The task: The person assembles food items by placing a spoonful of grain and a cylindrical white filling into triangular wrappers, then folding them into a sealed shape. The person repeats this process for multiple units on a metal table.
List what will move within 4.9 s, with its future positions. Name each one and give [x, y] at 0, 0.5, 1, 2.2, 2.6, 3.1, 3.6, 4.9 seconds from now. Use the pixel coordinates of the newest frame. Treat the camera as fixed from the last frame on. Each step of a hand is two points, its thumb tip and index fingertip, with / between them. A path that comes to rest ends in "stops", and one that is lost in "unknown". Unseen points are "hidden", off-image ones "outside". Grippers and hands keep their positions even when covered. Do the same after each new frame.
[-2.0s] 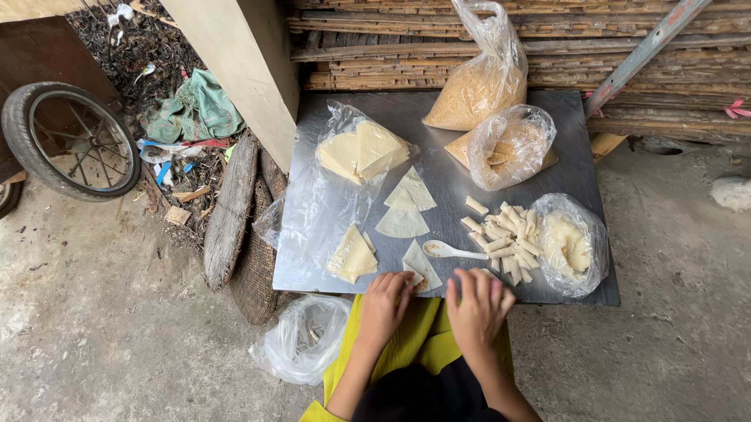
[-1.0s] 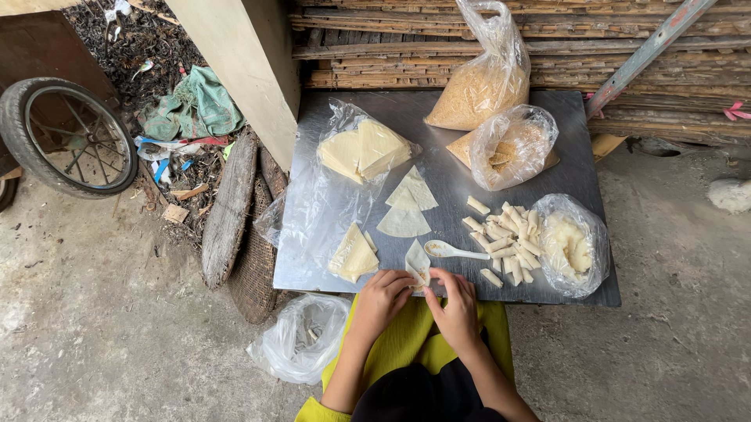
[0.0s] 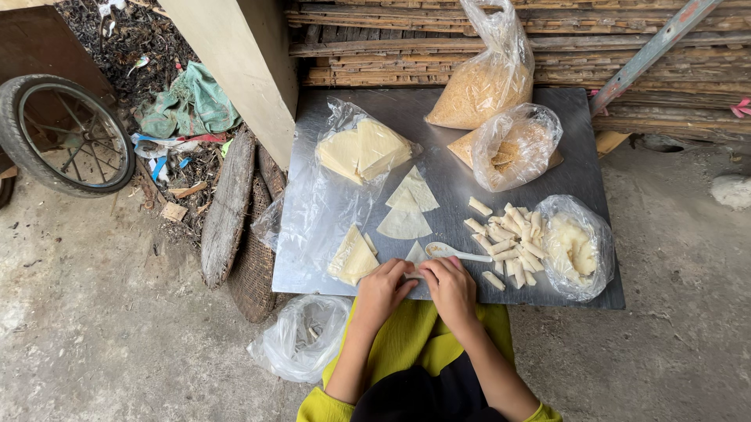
white plastic spoon: [454, 252] [454, 252] [454, 252] [454, 252] [454, 252] [454, 252] [454, 252] [504, 156]
triangular pastry wrapper: [415, 264] [414, 259] [414, 255] [412, 252] [410, 253] [445, 230] [463, 254] [463, 254]
triangular pastry wrapper: [404, 220] [404, 220] [404, 220] [404, 220] [404, 220] [404, 220] [407, 213] [416, 272]
left hand: [414, 283]/[410, 272] [409, 271]/[410, 268] [410, 267]/[410, 260] [406, 258]/[408, 248] [405, 259]/[406, 243] [402, 250]/[405, 235] [403, 229]/[402, 224] [408, 295]/[407, 290]
right hand: [423, 269]/[424, 266] [420, 271]/[419, 264] [417, 272]/[419, 254] [416, 261]/[419, 244] [415, 258]/[418, 242] [450, 239]/[455, 231] [456, 277]/[467, 270] [518, 161]/[511, 157]

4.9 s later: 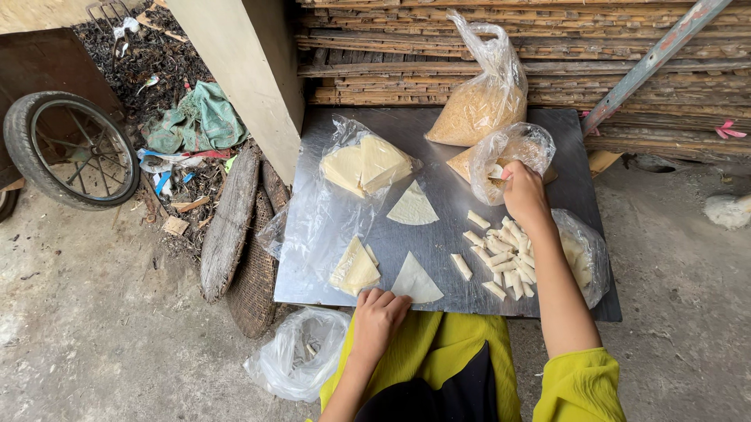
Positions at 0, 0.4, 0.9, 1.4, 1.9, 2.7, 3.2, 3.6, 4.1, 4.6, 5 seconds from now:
white plastic spoon: [499, 172] [505, 179] [484, 224] [426, 296] [432, 290] [448, 281] [456, 278] stops
left hand: [407, 304]/[406, 300] [403, 306]/[404, 298] [400, 306]/[402, 298] [400, 309]/[402, 299] [403, 308]/[403, 300] [408, 310]/[412, 293] [406, 313]/[410, 295] [405, 309]/[407, 296] [403, 283]/[405, 279] stops
right hand: [513, 178]/[506, 174] [522, 186]/[517, 181] [507, 238]/[503, 234] [449, 310]/[442, 294] [455, 305]/[449, 291] [461, 294]/[466, 281] [431, 309]/[436, 299] [415, 313]/[415, 291] [413, 285]/[415, 281] [413, 292]/[415, 282] [411, 286]/[411, 273]

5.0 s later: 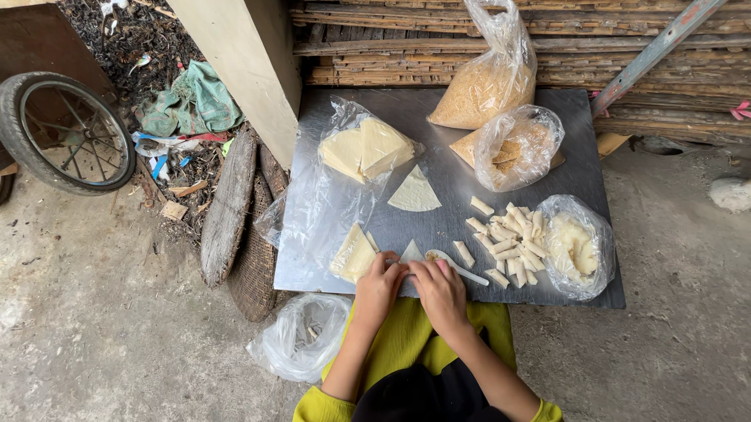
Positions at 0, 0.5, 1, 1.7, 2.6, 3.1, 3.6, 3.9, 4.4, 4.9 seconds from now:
white plastic spoon: [456, 267] [456, 267] [456, 267] [456, 267] [456, 267] [456, 267] [449, 260] [453, 262] [480, 227] [537, 149]
triangular pastry wrapper: [411, 258] [408, 255] [404, 250] [401, 242] [401, 239] [413, 228] hidden hidden hidden hidden
left hand: [404, 272]/[404, 266] [403, 269]/[403, 261] [398, 263]/[399, 255] [396, 254]/[397, 247] [401, 256]/[404, 237] [401, 240]/[400, 219] [406, 204]/[404, 202] [404, 200]/[406, 195] [408, 199]/[408, 191] [414, 196]/[412, 190]
right hand: [412, 275]/[413, 262] [410, 271]/[410, 261] [408, 265]/[409, 256] [406, 254]/[406, 244] [411, 247]/[412, 235] [422, 237]/[419, 225] [471, 273]/[480, 260] [471, 281]/[478, 271] [501, 249]/[498, 245] [549, 170]/[546, 173]

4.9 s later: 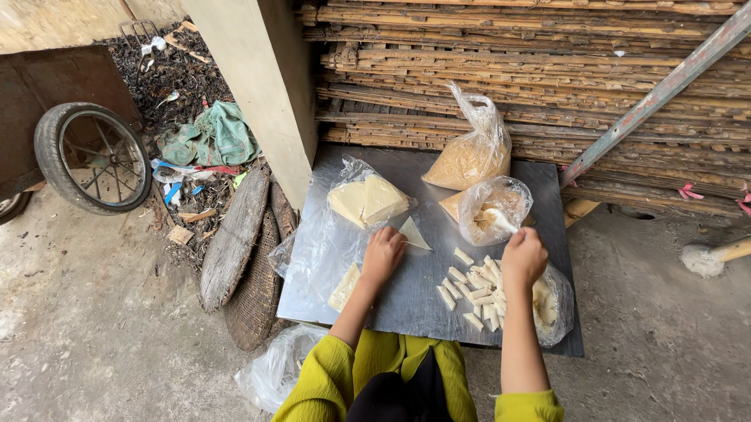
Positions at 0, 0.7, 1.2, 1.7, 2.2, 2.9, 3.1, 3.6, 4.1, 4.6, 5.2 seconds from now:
white plastic spoon: [503, 222] [496, 212] [504, 234] [423, 301] [403, 308] [423, 297] [422, 298] [407, 304] stops
triangular pastry wrapper: [413, 236] [417, 270] [403, 303] [401, 302] [399, 301] [401, 303] [401, 303] [402, 303] [399, 293] stops
left hand: [404, 246]/[403, 241] [412, 276]/[411, 271] [391, 320]/[393, 316] [391, 323]/[394, 317] [388, 326]/[392, 318] [392, 324]/[396, 307] [391, 324]/[397, 309] [392, 326]/[397, 313] [392, 318]/[391, 311] [398, 301]/[396, 298] [395, 304]/[396, 297]
right hand: [520, 235]/[518, 236] [507, 217]/[506, 214] [523, 243]/[523, 243] [450, 312]/[447, 307] [433, 329]/[432, 320] [446, 315]/[450, 305] [443, 315]/[454, 305] [415, 318]/[421, 318] [400, 325]/[404, 307] [404, 296]/[406, 293] [402, 300]/[404, 297]

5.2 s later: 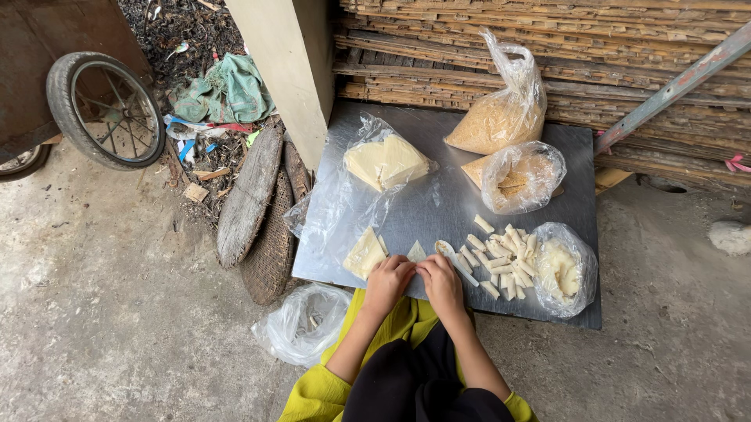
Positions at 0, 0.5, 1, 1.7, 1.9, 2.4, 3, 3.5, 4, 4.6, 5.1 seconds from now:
triangular pastry wrapper: [417, 257] [415, 254] [415, 252] [412, 253] [409, 252] [411, 241] [421, 233] [469, 237] hidden hidden hidden
left hand: [412, 272]/[412, 266] [411, 268]/[411, 263] [410, 267]/[413, 258] [410, 260]/[413, 251] [408, 261]/[413, 249] [379, 274]/[379, 257] [373, 271]/[371, 264] [370, 273]/[368, 267] [371, 272]/[370, 267] [352, 259]/[349, 255] [376, 288]/[376, 276]
right hand: [418, 268]/[420, 265] [418, 267]/[418, 260] [419, 264]/[419, 255] [422, 262]/[419, 250] [420, 261]/[421, 246] [404, 253]/[420, 228] [441, 245]/[444, 228] [470, 245]/[473, 234] [498, 268]/[505, 261] [484, 274]/[496, 253] [399, 276]/[398, 271]

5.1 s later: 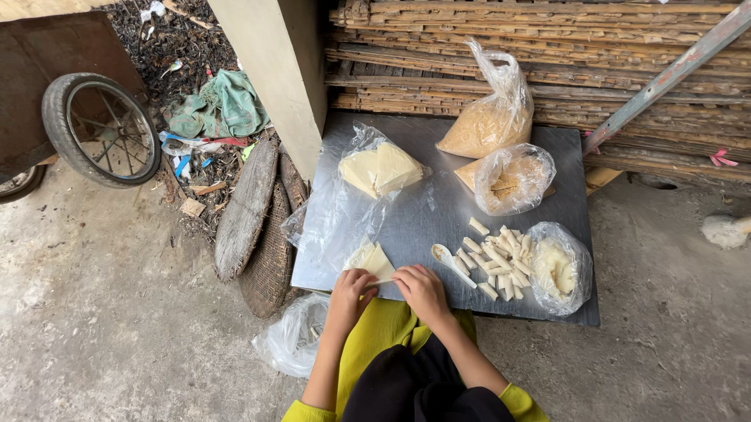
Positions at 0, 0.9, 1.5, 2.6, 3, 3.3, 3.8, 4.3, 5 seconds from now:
triangular pastry wrapper: hidden hidden hidden [421, 200] [400, 217] [400, 211] [402, 214] [416, 210] [417, 209]
left hand: [375, 292]/[374, 280] [363, 283]/[358, 274] [369, 281]/[362, 282] [364, 287]/[360, 279] [364, 287]/[362, 280] [365, 288]/[362, 280] [365, 288]/[363, 281] [366, 287]/[364, 278] [365, 290]/[370, 280]
right hand: [397, 279]/[395, 274] [385, 283]/[386, 280] [379, 296]/[377, 287] [421, 204]/[423, 204] [399, 225]/[402, 215] [398, 220]/[405, 206] [416, 205]/[423, 203] [431, 214]/[438, 219] [445, 256]/[460, 246]

